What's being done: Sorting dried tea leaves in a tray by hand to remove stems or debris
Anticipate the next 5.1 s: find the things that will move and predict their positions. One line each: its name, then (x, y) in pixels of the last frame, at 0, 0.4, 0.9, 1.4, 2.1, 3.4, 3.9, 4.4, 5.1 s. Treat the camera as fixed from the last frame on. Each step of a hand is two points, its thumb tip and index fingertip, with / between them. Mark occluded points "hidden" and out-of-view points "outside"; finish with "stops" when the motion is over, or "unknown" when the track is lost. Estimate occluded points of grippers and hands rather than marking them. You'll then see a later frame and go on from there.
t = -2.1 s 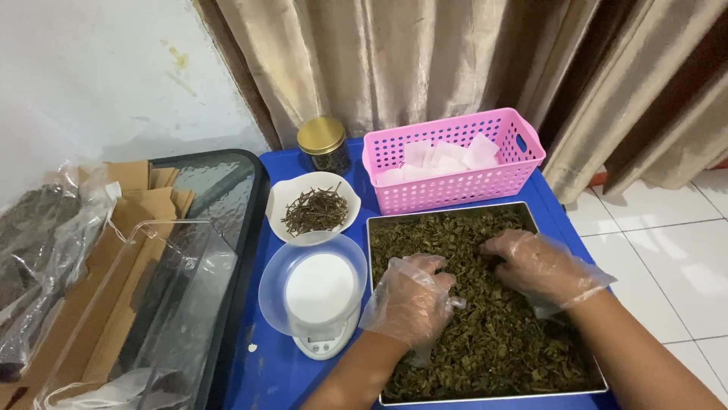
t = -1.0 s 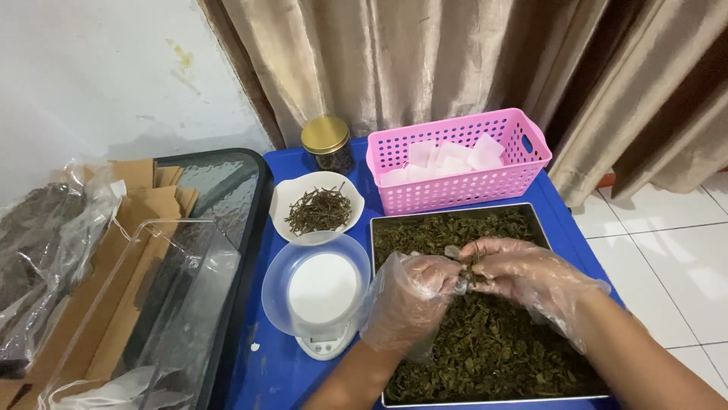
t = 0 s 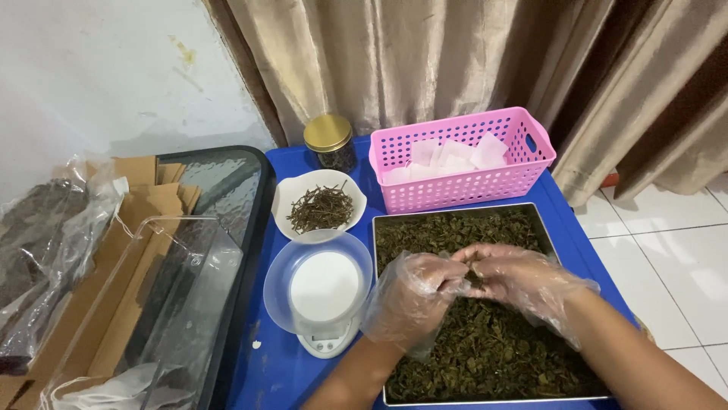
left hand: (456, 277)/(460, 266) (455, 270)/(455, 254) (469, 290)/(471, 269) (470, 285)/(472, 276) (427, 261)/(433, 256) (456, 271)/(451, 273) (450, 266)/(448, 261) (457, 283)/(467, 255) (456, 276)/(455, 267)
right hand: (468, 272)/(450, 266) (467, 267)/(453, 264) (465, 276)/(458, 269) (464, 277)/(457, 269) (468, 261)/(461, 254) (465, 286)/(450, 262) (466, 288)/(441, 260) (473, 281)/(443, 258) (464, 277)/(442, 257)

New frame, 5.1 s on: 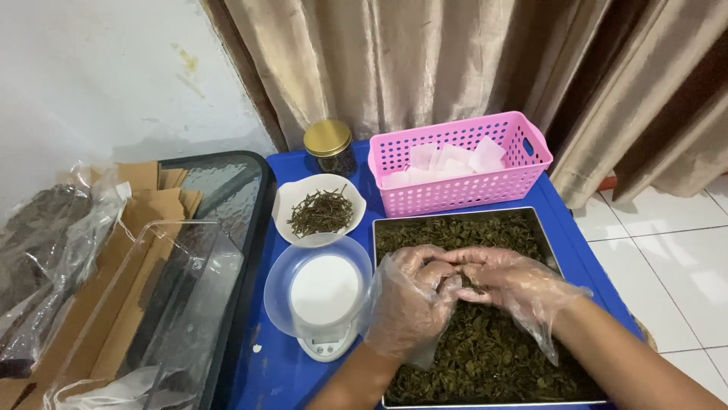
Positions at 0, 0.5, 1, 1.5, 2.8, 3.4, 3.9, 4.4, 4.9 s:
small clump of dried tea leaves: (466, 280) (457, 280) (458, 279) (480, 248) hidden hidden hidden hidden hidden
left hand: (453, 277)/(453, 268) (467, 290)/(452, 271) (459, 279)/(444, 270) (446, 287)/(447, 273) (443, 287)/(443, 273) (476, 320)/(460, 280) (450, 272)/(453, 269) (440, 297)/(443, 289) (448, 308)/(453, 276)
right hand: (462, 278)/(440, 260) (461, 278)/(440, 262) (464, 275)/(442, 260) (482, 236)/(459, 228) (493, 277)/(479, 247) (482, 275)/(469, 272) (467, 284)/(446, 267) (451, 285)/(442, 276) (451, 295)/(441, 282)

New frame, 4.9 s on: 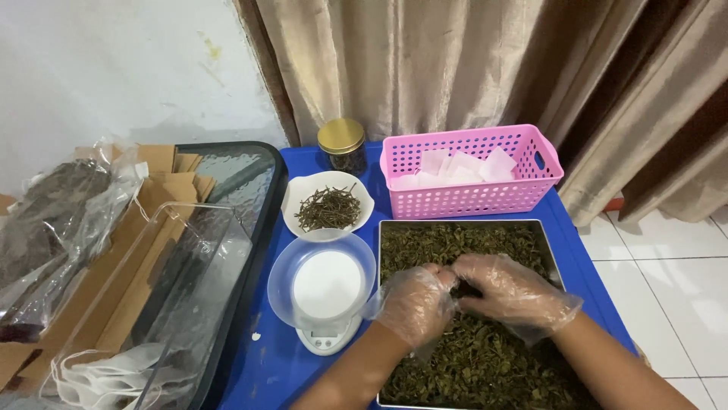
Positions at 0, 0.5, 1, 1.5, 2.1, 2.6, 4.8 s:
left hand: (450, 310)/(458, 280) (478, 326)/(469, 306) (473, 337)/(473, 324) (467, 336)/(458, 326) (467, 338)/(456, 327) (466, 336)/(454, 325) (436, 361)/(446, 333)
right hand: (455, 298)/(446, 284) (494, 248)/(486, 241) (504, 284)/(480, 267) (515, 276)/(503, 236) (516, 251)/(509, 243) (494, 246)/(481, 246) (507, 225)/(498, 237)

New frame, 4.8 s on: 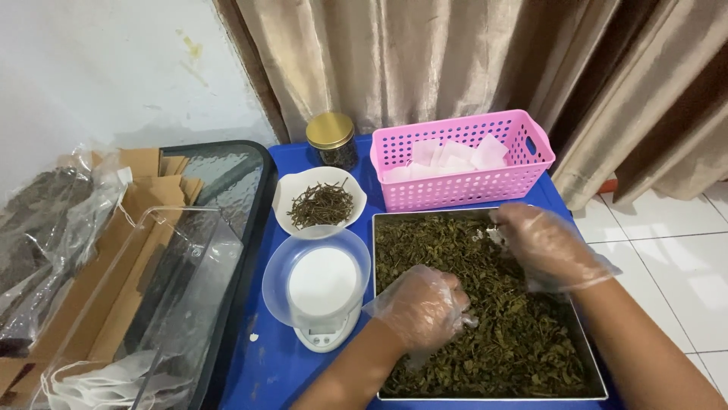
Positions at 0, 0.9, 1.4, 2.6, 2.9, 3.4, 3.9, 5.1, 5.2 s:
tea sprig with stem: hidden hidden hidden hidden (505, 240) (464, 265) (457, 262) (461, 249) (460, 248)
left hand: (433, 355)/(442, 326) (468, 341)/(464, 310) (469, 329)/(458, 306) (467, 324)/(453, 306) (468, 324)/(455, 306) (468, 273)/(456, 261) (439, 266)/(451, 267) (450, 264)/(450, 257) (451, 259)/(448, 258)
right hand: (499, 214)/(490, 227) (539, 260)/(540, 276) (515, 248)/(520, 254) (498, 263)/(497, 264) (504, 240)/(495, 240) (472, 264)/(465, 264) (461, 255)/(447, 253) (466, 260)/(460, 251) (477, 265)/(459, 247)

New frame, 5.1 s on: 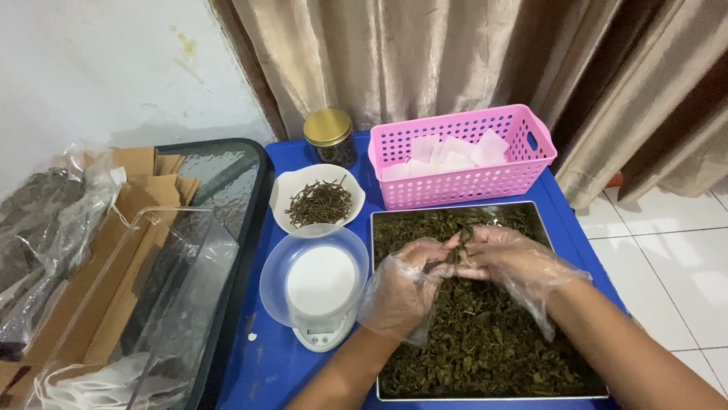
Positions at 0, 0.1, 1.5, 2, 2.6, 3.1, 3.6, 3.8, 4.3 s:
tea sprig with stem: (460, 247) (459, 246) (452, 250) (449, 254) (447, 267) hidden hidden hidden hidden
left hand: (449, 263)/(448, 256) (449, 258)/(447, 257) (444, 262)/(437, 256) (427, 257)/(427, 245) (428, 269)/(436, 268) (460, 322)/(463, 287) (456, 347)/(458, 291) (455, 328)/(453, 282) (438, 275)/(448, 254)
right hand: (466, 259)/(459, 249) (476, 263)/(458, 245) (454, 265)/(442, 252) (453, 265)/(438, 259) (463, 269)/(448, 266) (327, 178)/(314, 173) (418, 256)/(362, 182) (476, 211)/(467, 212) (479, 337)/(465, 273)

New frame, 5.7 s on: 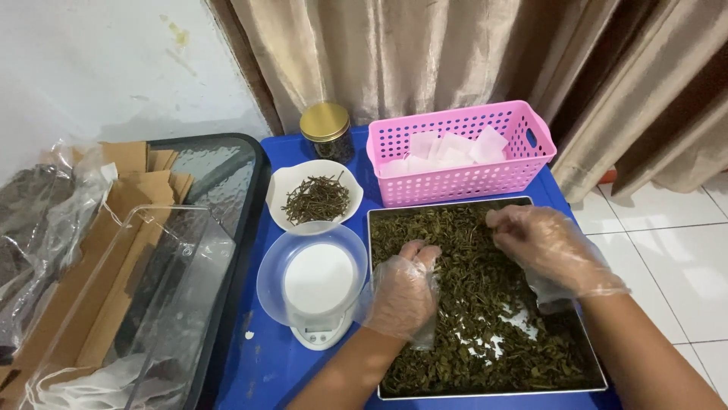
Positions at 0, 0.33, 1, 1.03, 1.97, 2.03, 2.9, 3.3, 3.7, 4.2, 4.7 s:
left hand: (431, 273)/(439, 253) (448, 269)/(440, 252) (462, 291)/(447, 269) (459, 298)/(448, 267) (469, 336)/(476, 303) (468, 335)/(476, 303) (463, 282)/(448, 270) (475, 341)/(471, 303) (464, 338)/(480, 310) (436, 283)/(423, 254) (447, 287)/(432, 271)
right hand: (499, 242)/(494, 233) (485, 246)/(477, 223) (511, 239)/(499, 228) (513, 236)/(500, 224) (470, 252)/(448, 230) (480, 256)/(447, 238) (453, 261)/(448, 260) (478, 225)/(482, 226) (482, 233)/(466, 231) (473, 257)/(466, 242) (474, 246)/(471, 244)

